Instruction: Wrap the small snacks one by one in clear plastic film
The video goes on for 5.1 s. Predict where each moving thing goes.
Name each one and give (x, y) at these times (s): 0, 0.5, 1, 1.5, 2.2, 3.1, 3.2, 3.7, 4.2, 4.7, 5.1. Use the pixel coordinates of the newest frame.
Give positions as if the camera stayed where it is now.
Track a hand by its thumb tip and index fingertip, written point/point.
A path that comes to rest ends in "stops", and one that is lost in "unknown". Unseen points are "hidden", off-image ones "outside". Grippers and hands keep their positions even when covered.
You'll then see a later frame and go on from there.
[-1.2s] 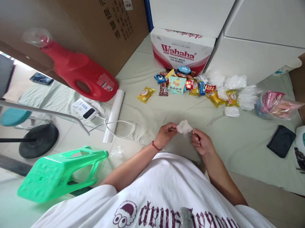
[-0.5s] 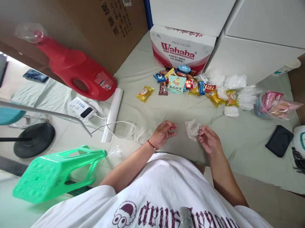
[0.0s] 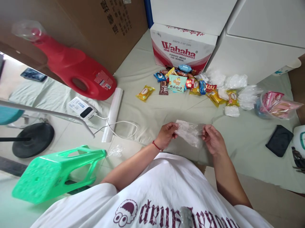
clear plastic film sheet: (189, 132) (188, 132) (191, 128) (191, 126) (182, 120) (190, 113) (190, 112) (188, 119) (192, 125) (188, 125) (190, 122)
left hand: (179, 124)/(177, 128) (177, 124)/(173, 127) (177, 125)/(174, 127) (170, 116)/(167, 118) (165, 120)/(166, 118) (166, 110)/(166, 112) (168, 111)/(166, 113) (173, 115)/(168, 114) (171, 118)/(168, 116) (173, 119)/(168, 117) (178, 111)/(175, 110)
right hand: (207, 127)/(207, 129) (195, 128)/(195, 129) (202, 126)/(202, 130) (218, 130)/(218, 128) (198, 119)/(193, 118) (212, 132)/(206, 131) (216, 131)/(210, 131) (193, 137)/(188, 130) (220, 145)/(213, 142) (187, 122)/(185, 119) (186, 125)/(182, 125)

